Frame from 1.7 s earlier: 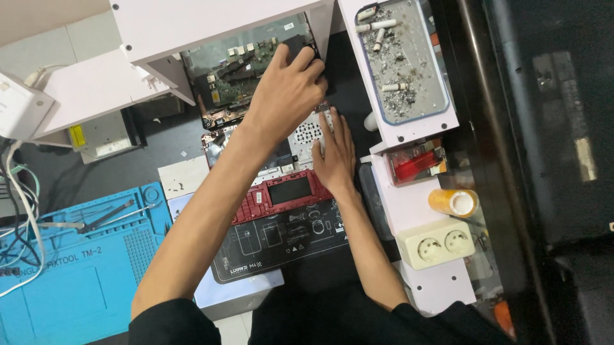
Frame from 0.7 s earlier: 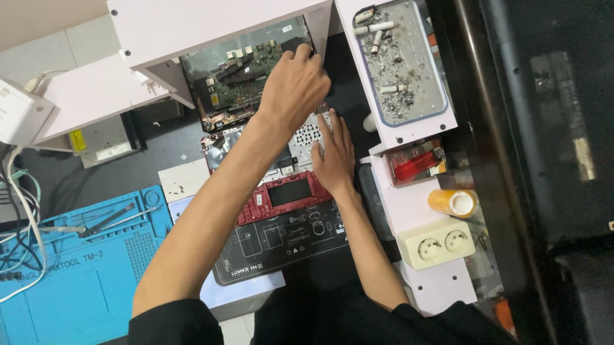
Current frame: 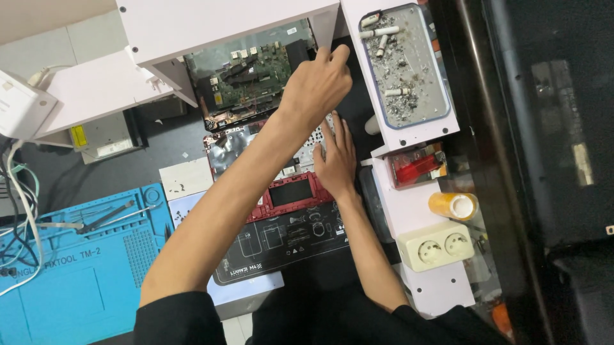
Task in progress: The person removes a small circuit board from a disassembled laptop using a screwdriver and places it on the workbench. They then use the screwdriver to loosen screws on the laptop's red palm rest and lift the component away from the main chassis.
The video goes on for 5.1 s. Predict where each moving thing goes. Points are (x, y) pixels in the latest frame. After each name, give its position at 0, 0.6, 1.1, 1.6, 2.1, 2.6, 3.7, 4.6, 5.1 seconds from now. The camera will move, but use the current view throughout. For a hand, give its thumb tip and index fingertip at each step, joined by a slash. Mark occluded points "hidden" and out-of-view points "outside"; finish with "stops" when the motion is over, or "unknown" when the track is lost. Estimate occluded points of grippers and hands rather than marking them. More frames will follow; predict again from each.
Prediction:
black-handled screwdriver: hidden hidden hidden hidden hidden hidden (239, 166) (255, 187) (169, 190)
left hand: (330, 80)/(328, 77) (330, 87)/(330, 76) (322, 84)/(319, 82) (317, 84)/(312, 86) (308, 90)/(307, 88) (304, 90)/(307, 83) (230, 183)/(232, 197) (258, 196)/(254, 187) (181, 201)/(176, 198)
right hand: (319, 146)/(323, 117) (319, 146)/(323, 121) (319, 147)/(322, 119) (318, 146)/(322, 118) (317, 147)/(322, 119) (318, 148)/(323, 119) (304, 157)/(299, 138) (261, 187)/(253, 156) (280, 225)/(274, 201)

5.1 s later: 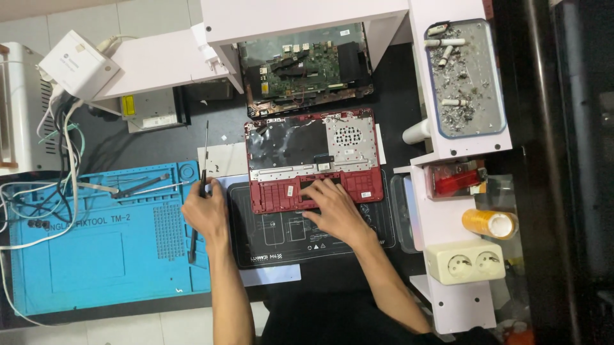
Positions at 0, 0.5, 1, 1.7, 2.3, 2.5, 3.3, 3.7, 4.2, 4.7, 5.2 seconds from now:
black-handled screwdriver: (204, 170) (225, 168) (223, 157) (204, 126) (211, 125) (212, 123) (227, 111) (227, 111) (239, 117) stops
left hand: (214, 181)/(209, 178) (226, 184)/(226, 185) (218, 171)/(217, 162) (195, 129)/(199, 125) (199, 126)/(206, 125) (202, 125)/(206, 123) (216, 102)/(210, 107) (215, 104)/(217, 95) (224, 104)/(224, 103) (227, 103)/(224, 104) (231, 110)/(223, 106)
right hand: (305, 218)/(304, 194) (311, 213)/(309, 200) (310, 212)/(309, 199) (261, 153)/(256, 127) (261, 153)/(255, 131) stops

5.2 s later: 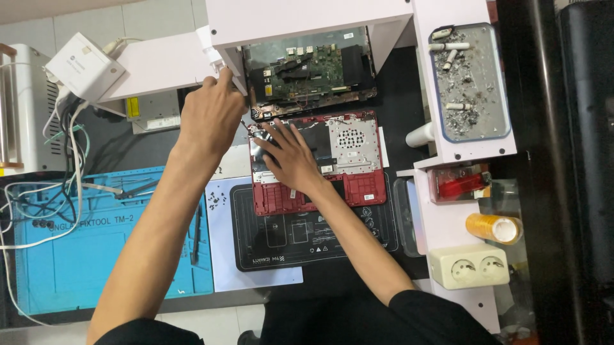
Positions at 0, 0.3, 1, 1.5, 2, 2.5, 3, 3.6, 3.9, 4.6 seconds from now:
black-handled screwdriver: (241, 121) (242, 119) (241, 119) (238, 119) (231, 129) (184, 147) (176, 148) (225, 120) (229, 117) hidden
left hand: (235, 115)/(226, 110) (235, 109)/(230, 105) (229, 109)/(237, 96) (223, 111)/(231, 95) (232, 124)/(218, 119) (176, 140)/(163, 144) (169, 142)/(155, 150) (223, 120)/(215, 112) (226, 117)/(220, 109) (245, 100)/(245, 96)
right hand: (266, 156)/(255, 139) (266, 155)/(255, 137) (265, 156)/(255, 137) (264, 156)/(256, 136) (263, 149)/(265, 142) (240, 170)/(246, 166) (221, 186)/(220, 178) (261, 164)/(259, 144) stops

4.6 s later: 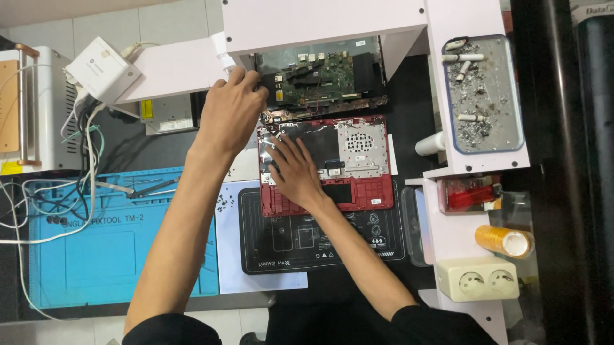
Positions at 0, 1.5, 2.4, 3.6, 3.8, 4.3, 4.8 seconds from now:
black-handled screwdriver: hidden hidden hidden (200, 156) (185, 166) (152, 188) (225, 206)
left hand: (257, 104)/(256, 100) (252, 105)/(247, 102) (260, 109)/(252, 99) (203, 144)/(191, 142) (193, 153)/(180, 153) (151, 183)/(144, 192) (231, 216)/(229, 218)
right hand: (271, 167)/(268, 147) (270, 167)/(269, 146) (271, 167)/(268, 146) (257, 171)/(259, 159) (250, 172)/(249, 169) (238, 187)/(231, 183) (290, 202)/(291, 189)

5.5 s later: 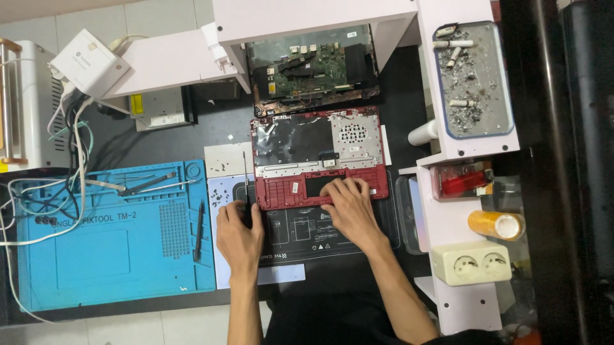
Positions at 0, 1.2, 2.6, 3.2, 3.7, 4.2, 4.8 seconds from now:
black-handled screwdriver: (248, 203) (243, 164) stops
red laptop palm rest: (319, 158) (317, 159) (308, 96) (313, 109) (316, 159) stops
left hand: (252, 206)/(242, 206) (316, 207)/(315, 191) (304, 81)/(294, 77) (304, 110)/(300, 104) (317, 201)/(312, 188) (314, 208)/(305, 192) (266, 188)/(250, 174)
right hand: (325, 207)/(324, 194) (322, 204)/(321, 180) (310, 203)/(316, 171) (310, 202)/(316, 171) (370, 188)/(366, 177) (384, 182)/(384, 163) (382, 182)/(383, 162)

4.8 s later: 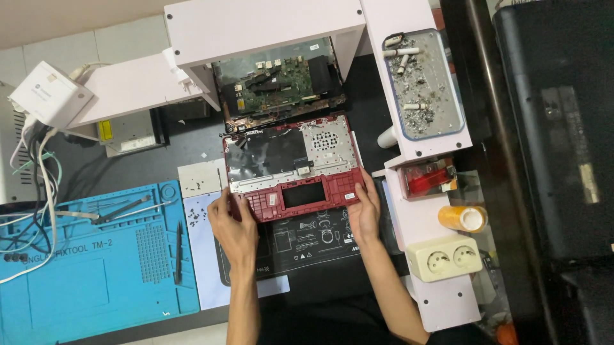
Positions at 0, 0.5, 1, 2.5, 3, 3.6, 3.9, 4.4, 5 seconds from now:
red laptop palm rest: (292, 169) (292, 170) (293, 168) (292, 170) (292, 169) (293, 169) (293, 169) (291, 163) (290, 151)
left hand: (243, 199)/(226, 187) (237, 194)/(225, 184) (238, 194)/(227, 185) (234, 194)/(227, 187) (227, 198)/(227, 192) (228, 197)/(229, 191) (227, 197)/(229, 190) (221, 194)/(223, 179) (236, 186)/(218, 165)
right hand: (358, 184)/(358, 165) (359, 190)/(360, 170) (359, 188)/(360, 169) (358, 182)/(360, 164) (346, 189)/(361, 161) (348, 199)/(361, 167) (348, 195)/(354, 173) (356, 192)/(350, 171) (346, 184)/(356, 145)

